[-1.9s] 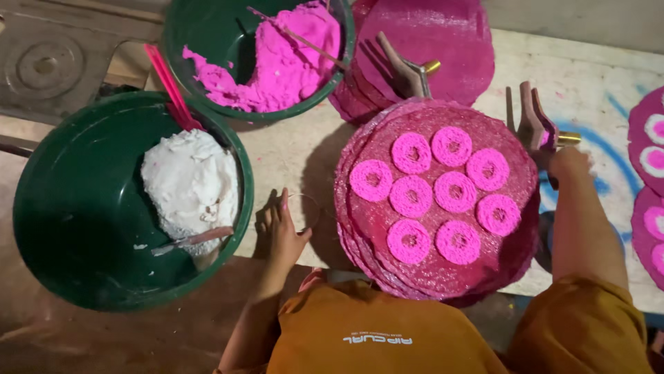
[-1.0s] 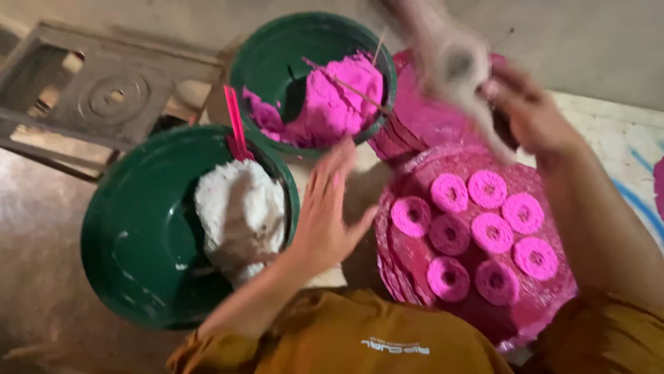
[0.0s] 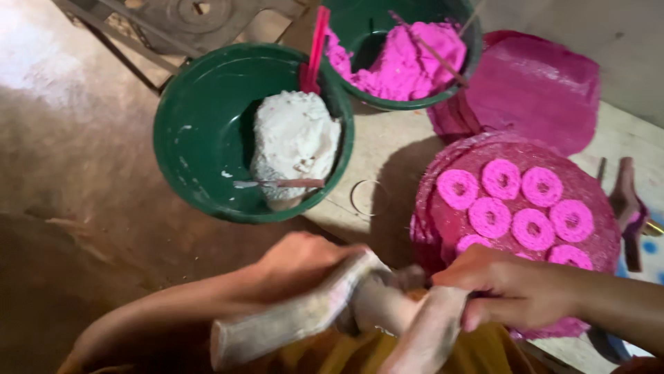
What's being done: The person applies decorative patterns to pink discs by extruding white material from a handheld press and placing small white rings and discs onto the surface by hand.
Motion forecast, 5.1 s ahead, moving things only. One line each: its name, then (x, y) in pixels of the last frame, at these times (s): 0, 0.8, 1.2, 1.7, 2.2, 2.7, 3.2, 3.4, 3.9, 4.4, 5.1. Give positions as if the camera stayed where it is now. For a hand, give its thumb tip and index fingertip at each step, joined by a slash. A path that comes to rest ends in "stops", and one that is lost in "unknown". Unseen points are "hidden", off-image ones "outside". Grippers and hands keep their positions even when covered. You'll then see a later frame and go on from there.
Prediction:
wooden press body with brass nozzle: (353, 289) (184, 155) (192, 158) (191, 149) (266, 145) (306, 160) (311, 141) (304, 148) (290, 139) (289, 131) (252, 74)
wooden press plunger with white piston: (420, 327) (176, 91) (195, 90) (190, 84) (310, 85) (359, 142) (377, 115) (360, 121) (340, 107) (340, 95) (285, 1)
dough-coated wooden spatula: (282, 184) (279, 178) (293, 169) (313, 156) (336, 141) (324, 153) (324, 131) (318, 146) (306, 139) (306, 131) (321, 85)
left hand: (340, 270)/(359, 252) (209, 148)/(195, 138) (218, 149)/(208, 141) (216, 138)/(202, 130) (280, 148)/(270, 110) (311, 180)/(316, 151) (318, 170)/(320, 136) (310, 159)/(310, 123) (301, 150)/(299, 108) (298, 140)/(299, 95) (280, 76)/(269, 34)
right hand: (465, 326)/(440, 300) (315, 187)/(302, 176) (296, 153)/(292, 145) (316, 191)/(302, 175) (389, 159)/(378, 157) (360, 176)/(336, 155) (368, 144)/(350, 130) (354, 159)/(347, 143) (344, 156)/(333, 139) (337, 149)/(333, 135) (330, 144)/(327, 116)

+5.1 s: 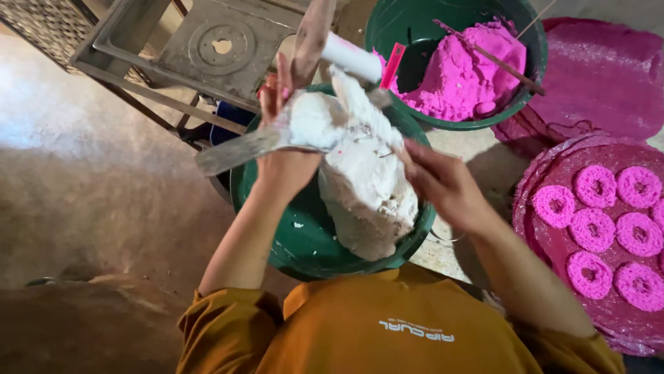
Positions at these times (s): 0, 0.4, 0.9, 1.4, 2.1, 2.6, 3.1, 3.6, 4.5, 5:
wooden press body with brass nozzle: (301, 127) (279, 86) (478, 211) (610, 253) outside (631, 189) (609, 182) (658, 201) outside (648, 239)
wooden press plunger with white piston: (322, 47) (299, 37) (642, 205) outside outside outside (655, 174) outside outside outside
dough-coated wooden spatula: (376, 123) (340, 208) (363, 220) (387, 233) stops
left hand: (331, 123)/(315, 84) (303, 100)/(288, 82) (474, 250)/(496, 222) (639, 276)/(626, 256) outside (588, 106)/(620, 94) (547, 96)/(582, 98) (615, 107)/(647, 108) (626, 139)/(657, 143) (613, 139)/(644, 154)
right hand: (400, 181)/(389, 153) (378, 223)/(362, 198) outside/(620, 136) outside outside outside/(656, 218) outside/(640, 234) outside outside outside

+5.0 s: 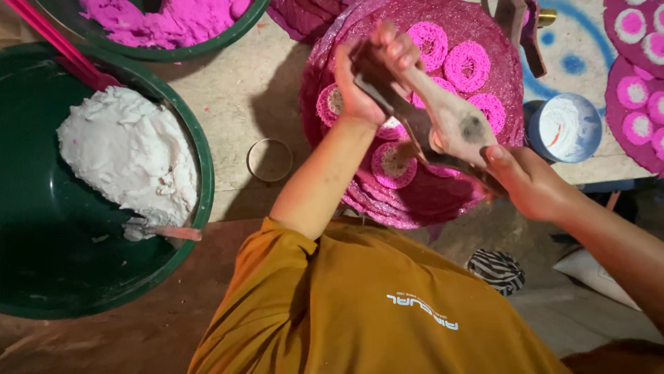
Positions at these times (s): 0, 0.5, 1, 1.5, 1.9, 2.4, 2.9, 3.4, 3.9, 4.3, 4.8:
wooden press body with brass nozzle: (425, 140) (418, 63) (402, 48) (464, 79) (470, 82) (497, 144) (498, 143) (545, 114) (530, 88) (505, 63) (487, 39)
wooden press plunger with white piston: (463, 127) (462, 31) (428, 24) (494, 56) (502, 64) (533, 123) (530, 131) (583, 102) (561, 75) (534, 48) (520, 23)
right hand: (499, 150)/(492, 188) (503, 55)/(477, 85) (461, 55)/(459, 83) (518, 85)/(507, 112) (518, 91)/(511, 117) (551, 146)/(537, 190) (539, 151)/(525, 173) (580, 125)/(561, 149) (557, 104)/(541, 131) (539, 78)/(531, 91) (524, 57)/(510, 87)

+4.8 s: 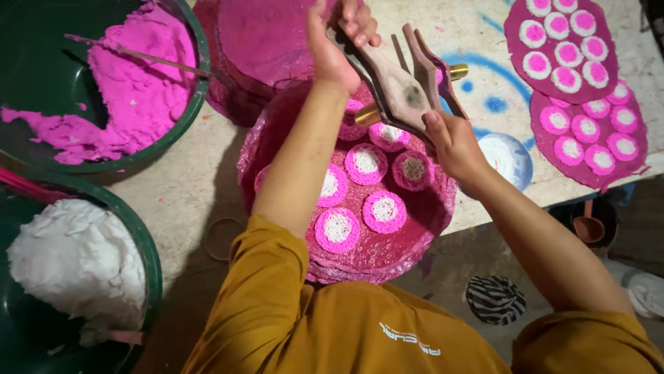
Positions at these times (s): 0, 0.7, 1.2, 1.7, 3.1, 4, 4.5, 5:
wooden press body with brass nozzle: (384, 109) (371, 92) (384, 78) (349, 42) (250, 38) stops
wooden press plunger with white piston: (406, 96) (387, 77) (405, 72) (361, 25) (239, 31) stops
round pink mat with nine pink discs: (350, 177) (350, 177) (350, 177) (350, 177) (354, 164) (350, 167) (411, 129) (547, 37)
left hand: outside/(344, 24) (299, 0)/(320, 20) (338, 58)/(372, 94) (230, 208)/(240, 191) (297, 220)/(283, 207) (321, 233)/(306, 208) (443, 157)/(446, 113) (531, 31)/(542, 2)
right hand: (429, 112)/(427, 135) (412, 93)/(413, 101) (431, 95)/(425, 118) (363, 77)/(366, 87) (439, 106)/(443, 100) (438, 103)/(438, 94) (576, 59)/(582, 47) outside

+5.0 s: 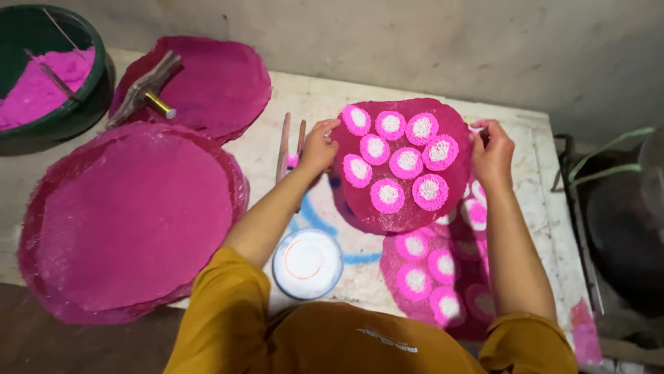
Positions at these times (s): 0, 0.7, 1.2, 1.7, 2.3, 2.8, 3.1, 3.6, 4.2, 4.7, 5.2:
wooden press body with brass nozzle: (147, 93) (147, 93) (147, 93) (161, 89) (178, 69) (145, 222) (41, 346) outside outside outside outside
wooden press plunger with white piston: (142, 86) (142, 86) (142, 86) (163, 81) (177, 52) (163, 200) (64, 340) outside outside outside outside
round pink mat with nine pink discs: (403, 161) (401, 138) (401, 138) (401, 138) (401, 138) (401, 138) (401, 138) hidden hidden hidden hidden
left hand: (331, 142)/(338, 121) (205, 217)/(196, 198) (72, 255)/(53, 251) (20, 248)/outside outside outside outside outside outside outside outside
right hand: (472, 134)/(473, 127) (357, 174)/(355, 162) (220, 187)/(225, 157) (103, 103)/(102, 92) (115, 52)/(132, 41) (28, 227)/(43, 192) outside outside outside outside outside

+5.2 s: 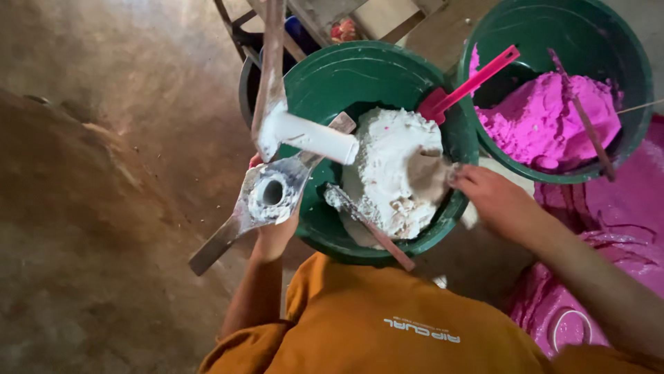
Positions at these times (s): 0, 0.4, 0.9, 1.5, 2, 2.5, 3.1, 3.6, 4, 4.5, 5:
wooden press body with brass nozzle: (272, 193) (260, 112) (280, 131) (281, 133) (283, 131) (282, 126) (283, 126) (277, 127) (282, 125) (330, 152) (370, 185)
wooden press plunger with white piston: (280, 127) (274, 42) (308, 69) (307, 71) (314, 73) (310, 68) (309, 66) (301, 69) (309, 70) (393, 100) (436, 156)
dough-coated wooden spatula: (368, 225) (368, 225) (368, 225) (368, 225) (368, 225) (368, 225) (334, 157) (334, 178) (350, 218) (420, 187) hidden
large green basin of white dough: (371, 153) (391, 134) (382, 149) (371, 156) stops
left hand: (301, 180)/(284, 160) (291, 119)/(287, 106) (307, 131)/(297, 109) (308, 132)/(302, 114) (308, 131)/(302, 112) (308, 126)/(295, 102) (308, 127)/(297, 103) (306, 127)/(290, 98) (306, 126)/(293, 100) (354, 160)/(355, 125) (371, 192)/(383, 158)
right hand: (475, 199)/(450, 182) (454, 228)/(446, 212) (342, 224)/(322, 191) (391, 190)/(400, 139) (382, 148)/(402, 96) (344, 189)/(352, 177) (362, 175)/(360, 170) (363, 188)/(363, 189) (378, 230)/(374, 230) (497, 235)/(473, 215) (427, 226)/(416, 203)

